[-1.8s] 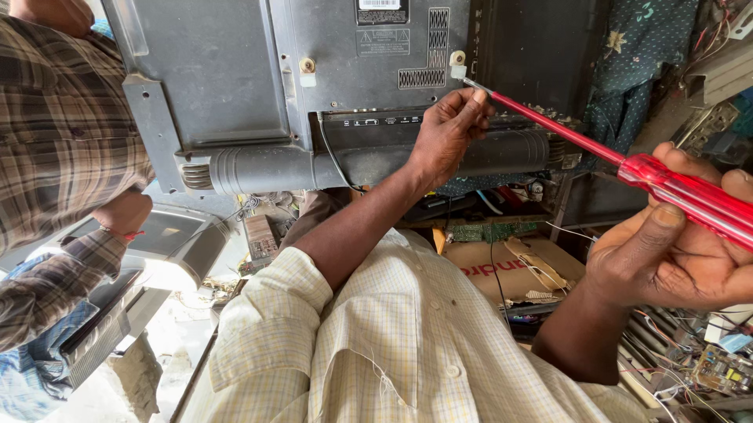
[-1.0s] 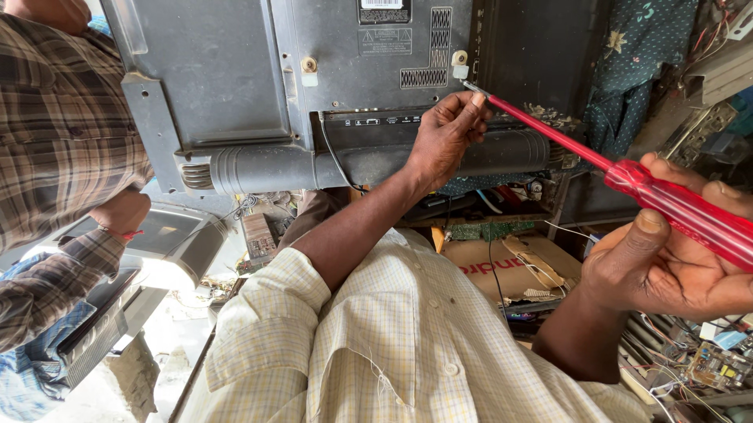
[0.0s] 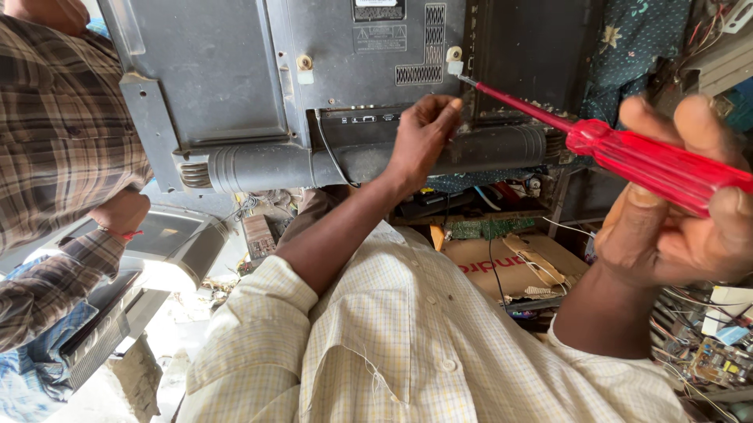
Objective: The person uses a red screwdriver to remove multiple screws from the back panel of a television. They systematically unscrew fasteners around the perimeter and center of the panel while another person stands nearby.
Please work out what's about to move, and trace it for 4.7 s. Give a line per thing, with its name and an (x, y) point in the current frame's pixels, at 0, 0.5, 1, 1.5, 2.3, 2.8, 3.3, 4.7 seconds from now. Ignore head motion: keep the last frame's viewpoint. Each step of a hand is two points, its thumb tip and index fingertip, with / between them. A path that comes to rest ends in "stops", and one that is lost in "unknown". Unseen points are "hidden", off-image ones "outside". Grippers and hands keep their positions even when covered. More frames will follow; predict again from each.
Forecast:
red screwdriver: (588, 137) (608, 131) (610, 143) (611, 150) (616, 157) (623, 158) (635, 158) (506, 159)
left hand: (456, 105)/(461, 111) (448, 69)/(467, 55) (449, 47)/(445, 60) (446, 46)/(444, 57) (444, 55)/(453, 53) (456, 59)/(442, 63) (451, 64)/(441, 65) (375, 105)/(337, 111)
right hand: (639, 180)/(728, 179) (659, 163)/outside (624, 184)/(747, 181) (629, 194)/(732, 210) (653, 193)/outside (663, 186)/outside (651, 173)/outside (546, 169)/(674, 203)

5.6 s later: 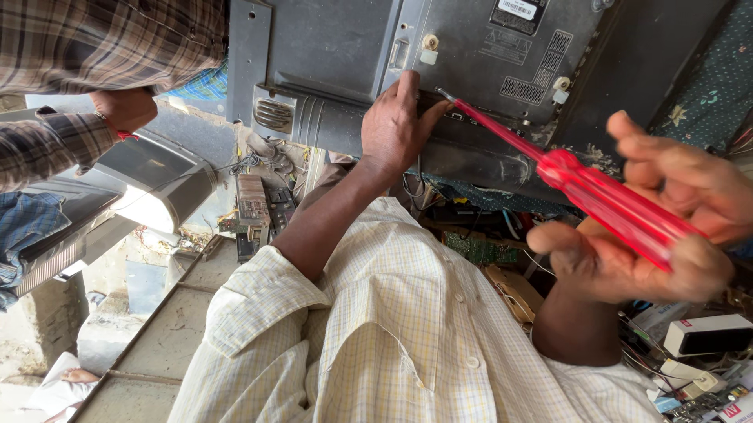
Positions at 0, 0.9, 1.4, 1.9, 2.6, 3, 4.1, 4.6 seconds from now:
red screwdriver: (558, 168) (567, 153) (572, 150) (567, 158) (569, 168) (575, 171) (596, 180) outside
left hand: (447, 106)/(415, 95) (439, 95)/(438, 82) (438, 95)/(435, 83) (435, 91)/(437, 82) (425, 94)/(431, 84) (417, 99)/(428, 83) (425, 94)/(428, 85) (412, 89)/(410, 101)
right hand: (551, 220)/(672, 235) (557, 213)/(685, 218) (629, 194)/(733, 190) (615, 201)/(713, 205) (592, 203)/(712, 218) (589, 217)/(729, 238) (619, 213)/outside outside

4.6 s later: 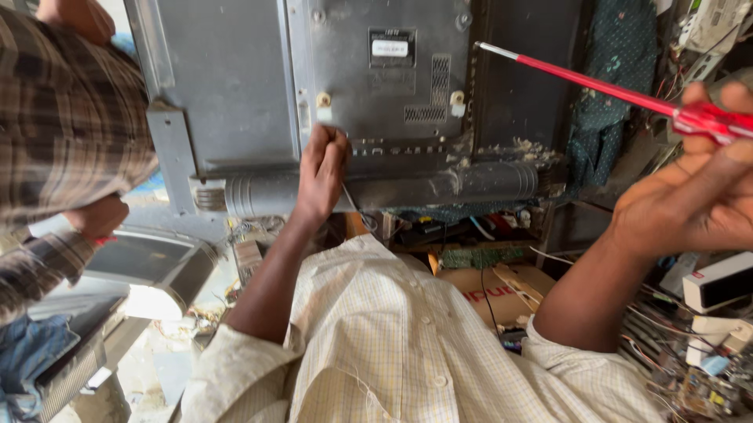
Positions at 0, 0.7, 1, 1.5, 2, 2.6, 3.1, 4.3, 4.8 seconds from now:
red screwdriver: (671, 112) (662, 38) (660, 37) (661, 40) outside outside outside outside outside
left hand: (338, 138)/(340, 148) (341, 153)/(339, 174) (341, 153)/(341, 174) (343, 153)/(340, 175) (346, 152)/(344, 172) (357, 149)/(349, 167) (359, 150)/(350, 168) outside outside
right hand: (748, 141)/(740, 111) (730, 42)/outside (722, 42)/outside (723, 48)/outside outside outside outside outside outside

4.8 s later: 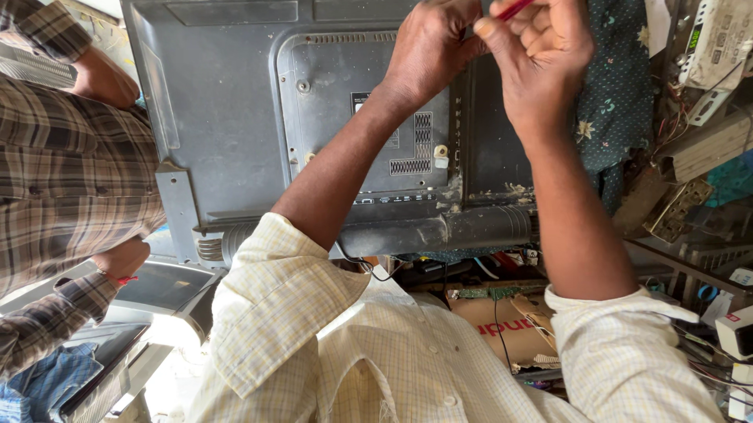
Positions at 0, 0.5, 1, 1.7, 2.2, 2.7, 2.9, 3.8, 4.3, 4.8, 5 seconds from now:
red screwdriver: (513, 11) (522, 13) (515, 18) (508, 27) (665, 70) (649, 79) (636, 74) (628, 78) (607, 76) (547, 12) (555, 12)
left hand: (497, 41)/(472, 32) (466, 54)/(474, 38) (450, 61)/(457, 47) (452, 54)/(456, 45) (446, 15)/(436, 23) (383, 137)/(377, 160) (386, 151)/(377, 171) (385, 155)/(374, 177) (391, 152)/(379, 173) (472, 64)/(474, 28) (489, 58)/(495, 31)
right hand: (491, 13)/outside (498, 11)/(508, 0) (502, 25)/outside (519, 14)/outside (689, 29)/outside (682, 81)/(702, 51) (669, 75)/(695, 48) (667, 77)/(687, 47) (620, 67)/(675, 38) (587, 26)/outside (606, 18)/outside

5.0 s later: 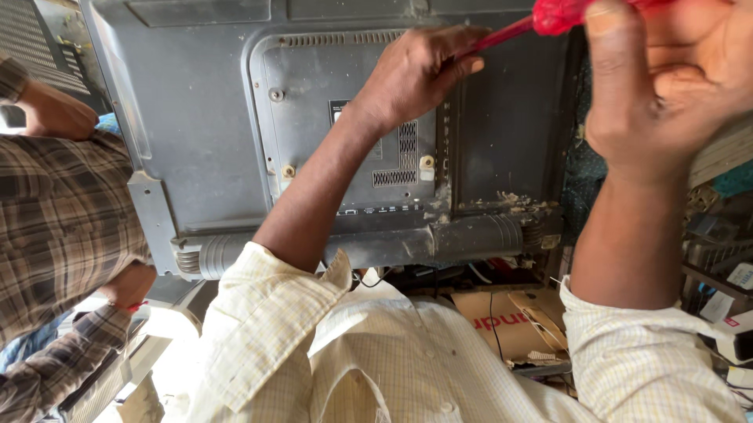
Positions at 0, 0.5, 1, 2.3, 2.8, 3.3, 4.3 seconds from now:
red screwdriver: (551, 15) outside (532, 4) hidden hidden (639, 165) (605, 319)
left hand: (480, 61)/(487, 31) (479, 47)/(472, 37) (480, 59)/(477, 50) unknown
right hand: (606, 29)/outside (554, 1)/outside (493, 31)/outside unknown

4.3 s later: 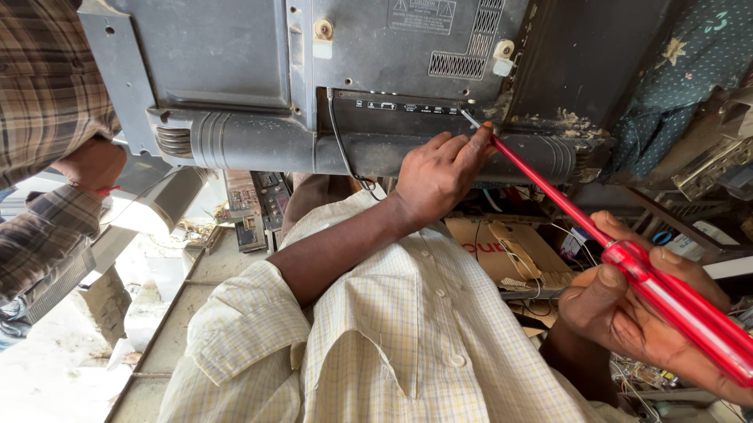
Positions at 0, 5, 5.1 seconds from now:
red screwdriver: (622, 257) (680, 219) (681, 226)
left hand: (487, 157)/(489, 121) (483, 129)/(479, 111) (480, 131)/(477, 113)
right hand: (641, 240)/(611, 256) outside/(716, 253) outside/(719, 261)

